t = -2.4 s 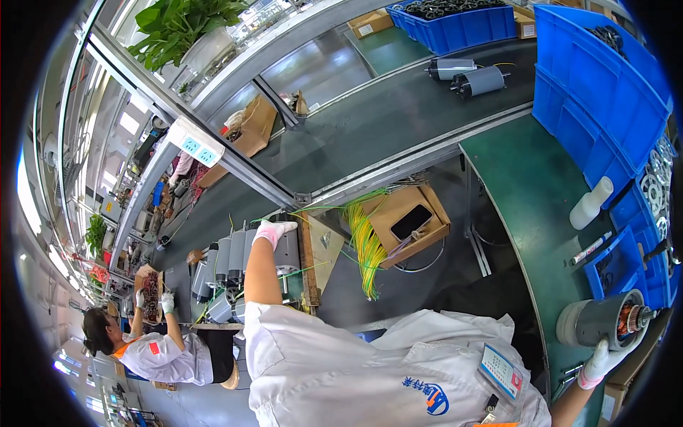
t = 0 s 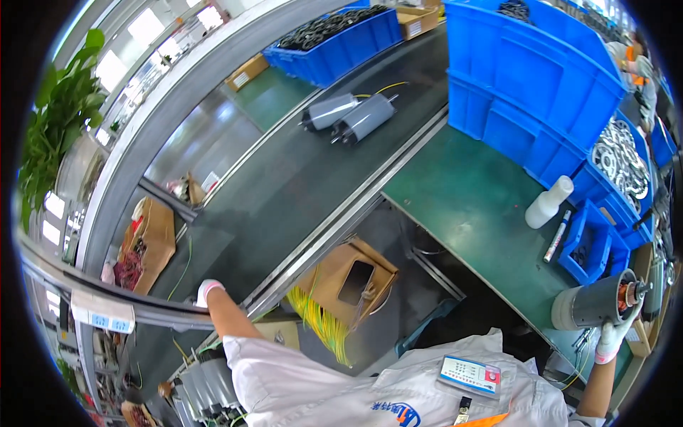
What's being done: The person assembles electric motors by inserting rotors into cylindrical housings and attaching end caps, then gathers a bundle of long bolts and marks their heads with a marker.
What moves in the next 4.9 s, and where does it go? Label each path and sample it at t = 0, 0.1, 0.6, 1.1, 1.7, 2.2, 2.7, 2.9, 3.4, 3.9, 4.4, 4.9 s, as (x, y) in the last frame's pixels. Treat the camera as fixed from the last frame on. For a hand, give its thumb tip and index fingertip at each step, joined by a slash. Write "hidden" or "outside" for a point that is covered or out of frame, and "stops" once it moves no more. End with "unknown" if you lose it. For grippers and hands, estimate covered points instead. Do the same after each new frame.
grey motor with black end cap and yellow wire: hidden hidden (658, 294) (658, 294) (658, 294) (658, 294) (658, 294) (658, 294) (658, 294) (652, 277) hidden (610, 376)
grey motor with black end cap and yellow wire: (365, 118) (365, 118) (365, 118) (401, 119) (376, 160) hidden hidden hidden hidden hidden hidden hidden
grey motor with end caps and lead wire: (190, 310) (192, 316) (194, 299) (199, 274) (199, 274) hidden hidden hidden hidden hidden hidden hidden
left hand: (217, 290)/(216, 289) (223, 289)/(224, 292) (340, 156)/(316, 138) (385, 141)/(370, 124) (365, 183)/(354, 145) (311, 184)/(289, 151) unknown
right hand: (608, 319)/(638, 287) (607, 326)/(639, 295) (605, 316)/(635, 293) (613, 323)/(634, 298) (592, 319)/(633, 297) (574, 326)/(622, 275) (575, 309)/(620, 266) (576, 315)/(621, 271) (642, 295)/(665, 275) (643, 288)/(661, 270) unknown

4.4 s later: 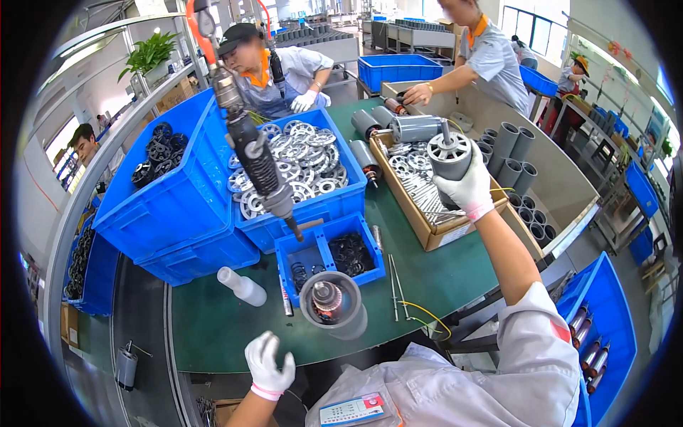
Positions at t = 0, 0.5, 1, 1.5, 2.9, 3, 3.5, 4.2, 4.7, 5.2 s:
grey motor with black end cap and yellow wire: (451, 165) (434, 322) (417, 333) (430, 347) (384, 351) (382, 351) (307, 366) (294, 360) (292, 356) (267, 371)
left hand: (287, 355)/(279, 339) (396, 305)/(443, 304) (421, 373)/(431, 300) (431, 389)/(417, 314) (410, 393)/(389, 330) (407, 395)/(381, 328) (290, 370)/(288, 314) (267, 349)/(278, 310) (265, 345)/(277, 311) (224, 361)/(239, 312)
right hand: (436, 175)/(464, 137) (436, 348)/(435, 358) (428, 344)/(431, 361) (431, 346)/(414, 317) (389, 404)/(407, 312) (391, 406)/(407, 312) (335, 369)/(321, 293) (311, 360)/(303, 301) (306, 352)/(302, 299) (290, 380)/(274, 321)

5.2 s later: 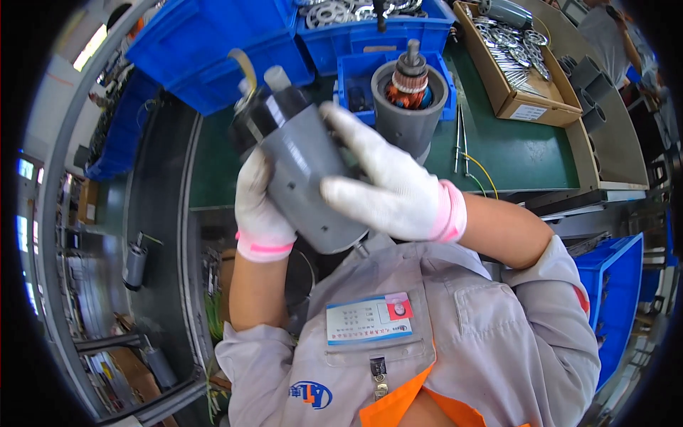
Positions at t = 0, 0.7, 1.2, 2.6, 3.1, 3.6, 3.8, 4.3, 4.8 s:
grey motor with black end cap and yellow wire: (302, 171) (239, 150) (235, 150) (246, 130) stops
left hand: (245, 153)/(282, 103) (245, 123)/(223, 124) (236, 161)/(215, 155) (353, 136)/(359, 109) (361, 91)/(366, 71) (336, 85)/(320, 77) (340, 65)/(318, 65) (310, 140)/(294, 130) (329, 137)/(315, 125)
right hand: (329, 191)/(329, 109) (462, 207)/(447, 197) (485, 198)/(472, 185) (484, 147)/(483, 132) (479, 145)/(479, 131) (530, 73)/(525, 64) (531, 79)/(526, 74) (519, 85)/(515, 85) (544, 73)/(545, 71)

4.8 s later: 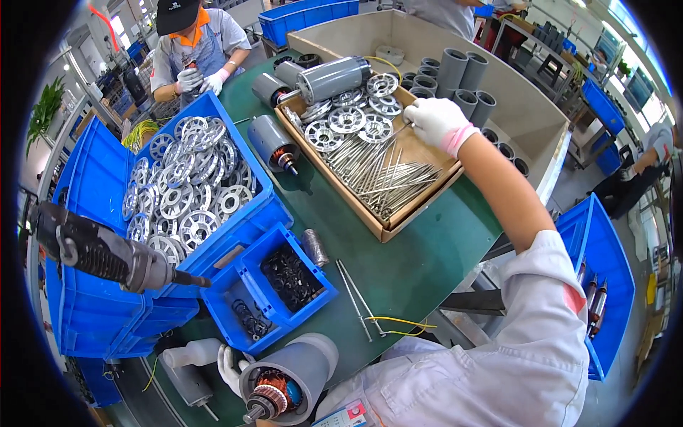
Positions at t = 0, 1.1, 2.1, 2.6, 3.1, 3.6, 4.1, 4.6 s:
left hand: (248, 347)/(230, 339) (257, 353)/(234, 345) (247, 364)/(231, 359) (245, 367)/(229, 361) (247, 360)/(229, 354) (249, 359)/(238, 347) (252, 351)/(241, 343) unknown
right hand: (413, 124)/(412, 119) (384, 160)/(379, 160) (417, 204)/(364, 185) (421, 198)/(373, 168) (422, 190)/(374, 163) (419, 182)/(376, 155) (419, 181)/(376, 154) (416, 177)/(384, 159)

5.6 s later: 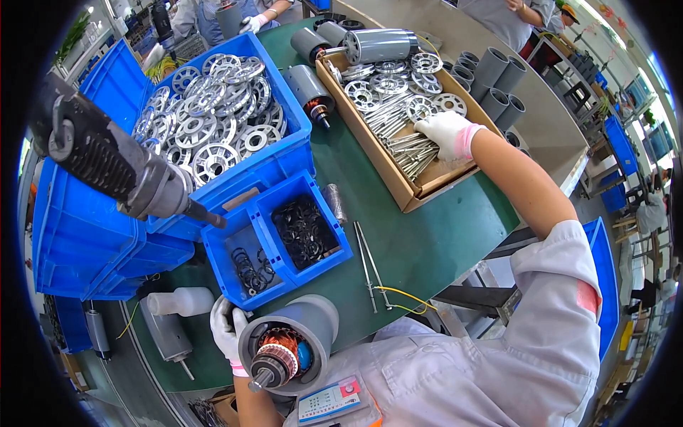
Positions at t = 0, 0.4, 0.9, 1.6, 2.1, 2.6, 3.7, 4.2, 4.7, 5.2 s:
bundle of long steel bolts: (414, 154) (413, 155) (412, 146) (435, 117) (484, 276) (451, 380) (435, 234) (432, 237) (427, 244) (432, 243)
left hand: (235, 311)/(229, 298) (233, 312)/(229, 299) (234, 309)/(229, 298) (235, 303)/(230, 292) (293, 415)/(289, 405) (459, 346)/(471, 305) (441, 222)/(413, 203) (417, 215)/(410, 197) (417, 211)/(424, 200) (440, 272)/(408, 224)
right hand: (439, 150)/(417, 131) (442, 153)/(424, 136) (439, 131)/(431, 123) (456, 97)/(453, 90) (492, 174)/(486, 156) (440, 297)/(428, 314) (439, 214)/(443, 167) (406, 247)/(431, 172) (415, 235)/(415, 193) (439, 169)/(433, 157)

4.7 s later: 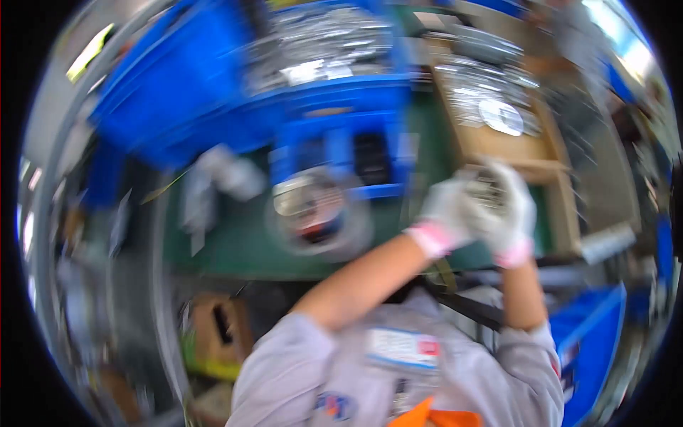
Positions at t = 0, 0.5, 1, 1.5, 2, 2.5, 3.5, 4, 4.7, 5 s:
grey motor with black end cap and yellow wire: (198, 199) (198, 199) (213, 183) (192, 198) (169, 202) (177, 197) stops
bundle of long steel bolts: (486, 190) (501, 190) (476, 205) (476, 203) (470, 206) (478, 212) (412, 261) (358, 292) (267, 296) (260, 293)
white paint marker with blue band: (292, 175) (292, 175) (292, 175) (292, 175) (292, 175) (292, 175) (292, 175) (292, 175) (298, 172) (273, 237)
left hand: (482, 189)/(492, 181) (479, 250)/(472, 191) (228, 216)/(189, 207) (188, 215)/(172, 216) (169, 221)/(152, 216) (278, 284)/(276, 260) (423, 296)/(415, 304) (356, 324)/(375, 299) (277, 326)/(284, 303) (271, 324)/(279, 299)
right hand: (476, 195)/(489, 159) (514, 167)/(512, 154) (497, 173)/(495, 162) (496, 174)/(494, 164) (485, 175)/(485, 157) (495, 172)/(497, 160) (390, 347)/(374, 339) (349, 348)/(326, 332) (298, 217)/(299, 203) (298, 284)/(283, 271)

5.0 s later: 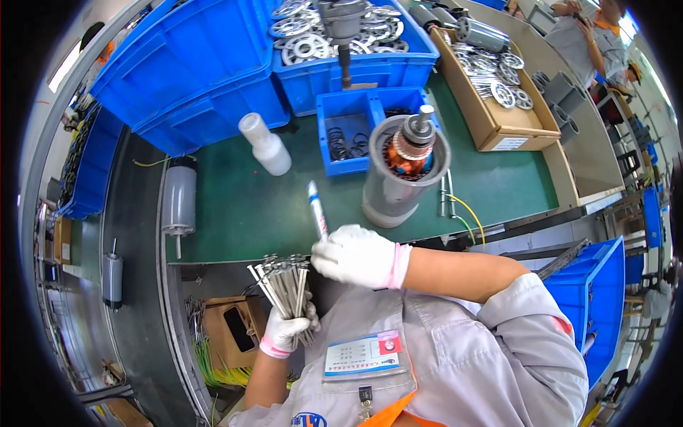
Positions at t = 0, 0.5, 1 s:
bundle of long steel bolts: (286, 291) (297, 278) (301, 266)
white paint marker with blue band: (318, 213) (511, 174) (457, 156)
left hand: (307, 322)/(306, 295) (321, 313)/(321, 282) (325, 299)/(323, 268)
right hand: (336, 268)/(319, 257) (531, 173)/(531, 147) (459, 168)/(454, 164)

